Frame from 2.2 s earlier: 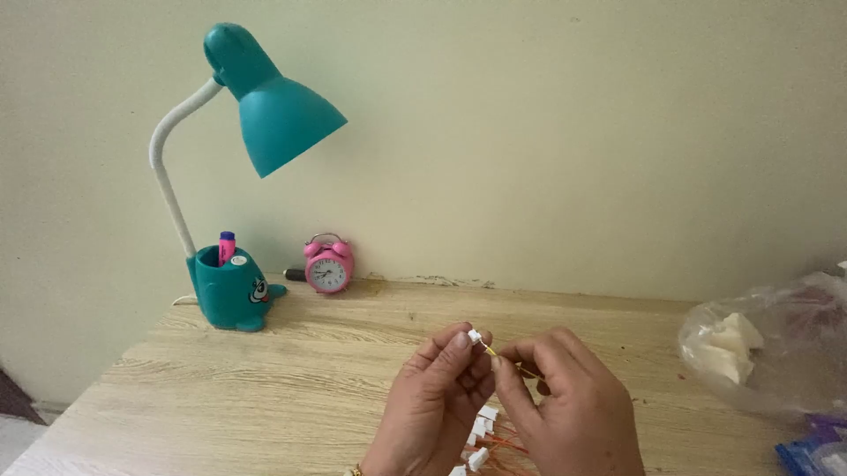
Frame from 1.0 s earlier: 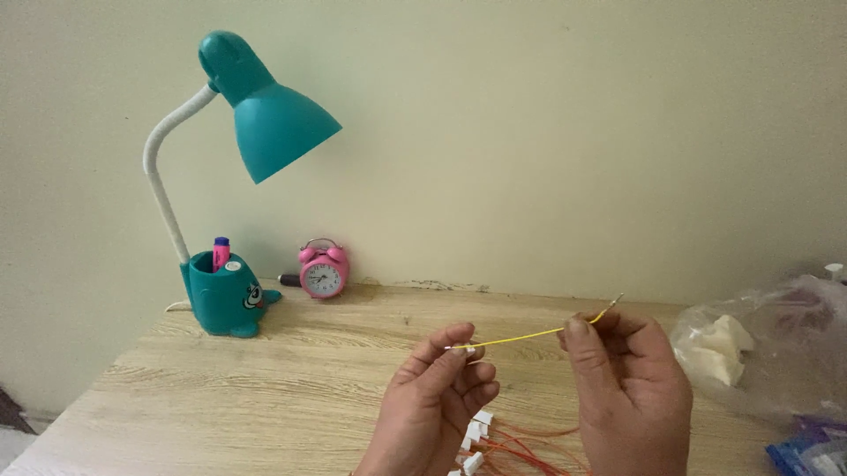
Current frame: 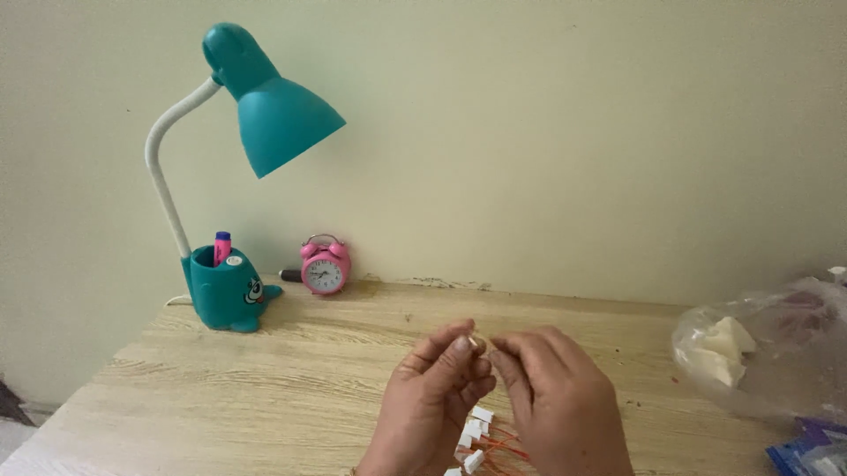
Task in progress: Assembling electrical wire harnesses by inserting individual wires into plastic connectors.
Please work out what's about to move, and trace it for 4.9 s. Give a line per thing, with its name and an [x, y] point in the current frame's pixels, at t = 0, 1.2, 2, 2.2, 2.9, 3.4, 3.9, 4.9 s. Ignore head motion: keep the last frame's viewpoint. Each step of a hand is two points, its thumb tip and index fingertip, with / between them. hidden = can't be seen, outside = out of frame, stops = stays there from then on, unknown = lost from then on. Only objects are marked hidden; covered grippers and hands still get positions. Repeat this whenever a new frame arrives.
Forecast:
yellow wire: [484, 341] [501, 358] [504, 362] [507, 364] [509, 365] [513, 365] stops
right hand: [496, 352]/[499, 346] [503, 353]/[506, 359] [507, 354]/[503, 356] [504, 357]/[504, 358] [503, 358]/[503, 363] [498, 357]/[502, 357] [498, 360]/[500, 363] [498, 359]/[504, 365]

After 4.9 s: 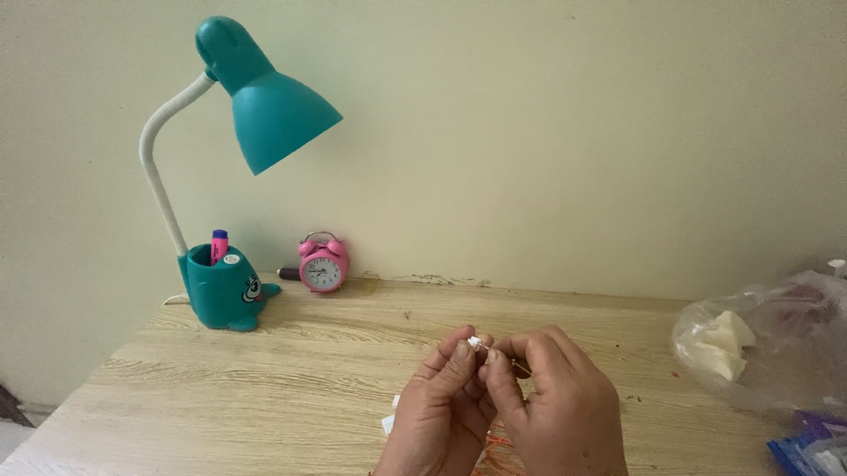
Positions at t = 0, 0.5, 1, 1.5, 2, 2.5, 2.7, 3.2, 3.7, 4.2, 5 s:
yellow wire: [516, 365] [515, 364] [499, 355] [486, 346] [487, 346] hidden hidden hidden hidden hidden hidden
small white connector: [474, 342] [478, 343] [484, 346] [470, 338] [476, 339] [476, 409] [475, 408] [476, 420] stops
white wire: outside outside outside outside outside outside outside outside [406, 423] [513, 326] [480, 359]
left hand: [467, 350]/[466, 334] [470, 351]/[469, 335] [475, 356]/[472, 339] [464, 345]/[460, 332] [471, 351]/[467, 340] [335, 423]/[338, 403] [318, 462]/[325, 430] outside/[317, 474] [388, 415]/[389, 425] [485, 341]/[493, 326] [453, 317]/[456, 322]
right hand: [498, 355]/[504, 361] [500, 353]/[502, 355] [499, 349]/[506, 354] [494, 357]/[484, 345] [490, 354]/[488, 345] [489, 421]/[483, 419] [488, 432]/[487, 428] [479, 403]/[482, 395] [433, 418]/[425, 396] [511, 338]/[499, 336] [481, 362]/[478, 370]

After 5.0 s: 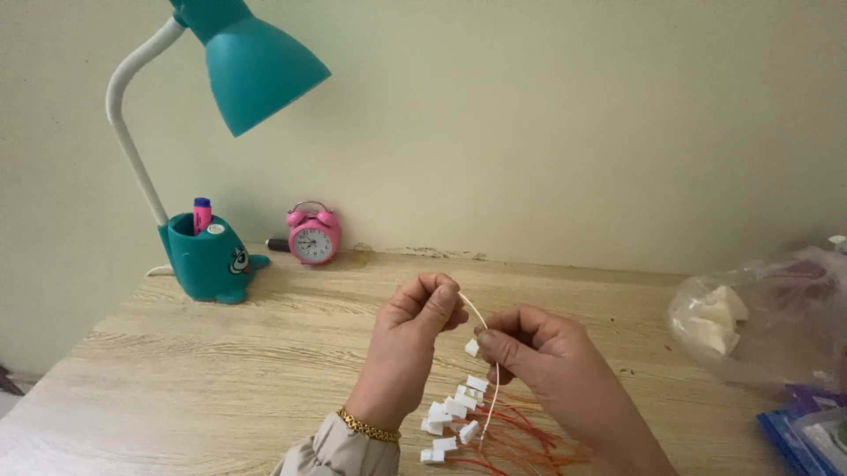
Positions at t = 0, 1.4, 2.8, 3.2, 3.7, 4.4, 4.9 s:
white wire: [490, 338] [521, 295] [513, 304] [562, 300] [587, 335] [634, 359] [581, 342]
white nine-pin connector: [472, 348] [472, 348] [472, 348] [472, 348] [472, 348] [474, 329] [475, 310]
left hand: [453, 290]/[456, 295] [452, 310]/[454, 312] [447, 315]/[451, 318] [451, 345]/[452, 317] [436, 362]/[431, 340] [457, 351]/[482, 349] [485, 319]/[496, 303]
right hand: [481, 336]/[477, 344] [589, 277]/[587, 280] [596, 277]/[590, 276] [632, 269]/[629, 274] [625, 276]/[629, 255] [611, 288]/[609, 277] [540, 314]/[527, 309]

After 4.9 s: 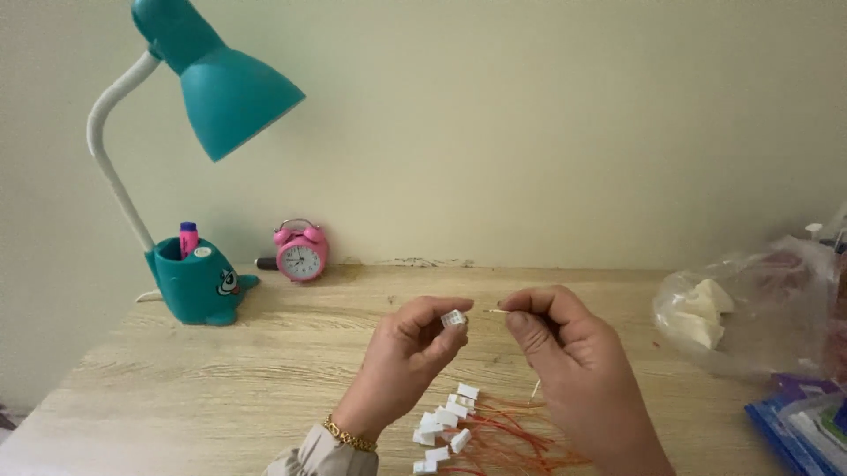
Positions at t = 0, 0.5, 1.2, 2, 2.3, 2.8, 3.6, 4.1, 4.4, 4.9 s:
white wire: [533, 346] [494, 320] [512, 328] [512, 329] [512, 331] [513, 336] [511, 339] stops
left hand: [464, 327]/[474, 311] [460, 336]/[450, 314] [445, 334]/[463, 300] [440, 330]/[463, 303] [441, 331]/[464, 303] [443, 333]/[465, 305] [449, 330]/[465, 308] [449, 328]/[470, 311] [450, 329]/[470, 307] [455, 332]/[471, 310]
right hand: [515, 319]/[503, 315] [503, 324]/[495, 326] [495, 327]/[490, 327] [494, 328]/[488, 332] [493, 330]/[489, 333] [487, 334]/[484, 334] [485, 338]/[482, 335] [488, 333]/[490, 337] stops

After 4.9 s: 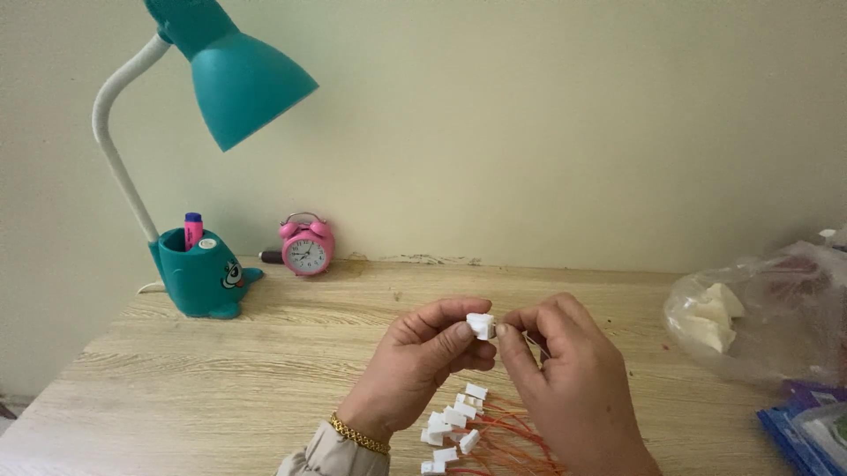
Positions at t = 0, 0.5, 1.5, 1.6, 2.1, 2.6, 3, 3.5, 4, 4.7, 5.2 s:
white wire: [532, 342] [531, 342] [501, 373] [496, 373] [495, 380] [524, 380] [532, 377] stops
white nine-pin connector: [480, 325] [480, 326] [462, 312] [462, 312] [467, 318] [472, 318] stops
left hand: [470, 330]/[486, 309] [469, 331]/[486, 309] [448, 311]/[466, 295] [447, 312]/[468, 296] [454, 315]/[476, 300] [456, 317]/[475, 298] [462, 322]/[477, 299] [464, 324]/[480, 299] [467, 325]/[479, 304] [462, 320]/[479, 295] [462, 319]/[481, 295]
right hand: [506, 332]/[505, 333] [505, 331]/[505, 333] [511, 325]/[500, 309] [505, 333]/[493, 312] [476, 347]/[473, 322] [487, 330]/[491, 325] [498, 326]/[500, 326] stops

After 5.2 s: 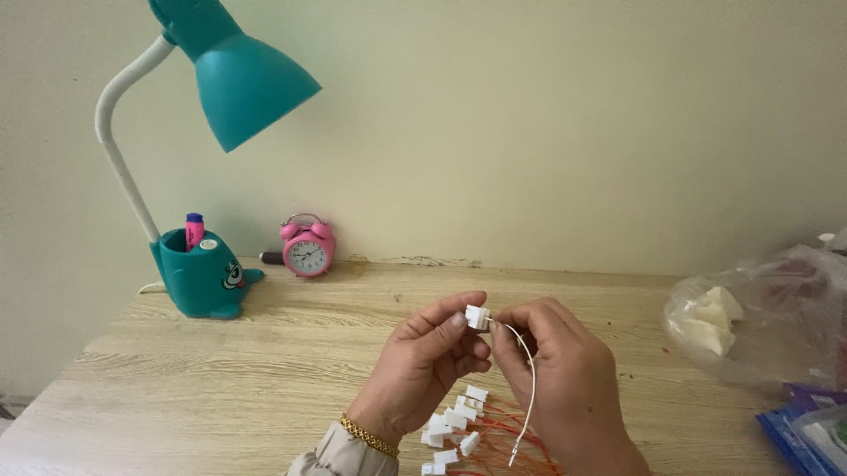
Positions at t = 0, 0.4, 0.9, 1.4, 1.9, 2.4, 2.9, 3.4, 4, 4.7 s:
white wire: [533, 377] [529, 380] [525, 383] [524, 376] [525, 373] [525, 361] [511, 359] [511, 347] [524, 344] [525, 348]
white nine-pin connector: [476, 317] [475, 320] [474, 321] [475, 320] [475, 319] [460, 308] [462, 311] stops
left hand: [464, 320]/[483, 297] [464, 321]/[483, 300] [463, 320]/[483, 301] [464, 321]/[481, 299] [468, 322]/[481, 298] [456, 319]/[461, 295] [454, 313]/[467, 293] stops
right hand: [499, 329]/[500, 326] [494, 332]/[498, 332] [494, 332]/[496, 329] [492, 327]/[495, 327] [496, 326]/[499, 326] [497, 331]/[496, 317] [535, 318]/[525, 303] [489, 352]/[499, 313] [501, 339]/[495, 325] [499, 343]/[494, 333]

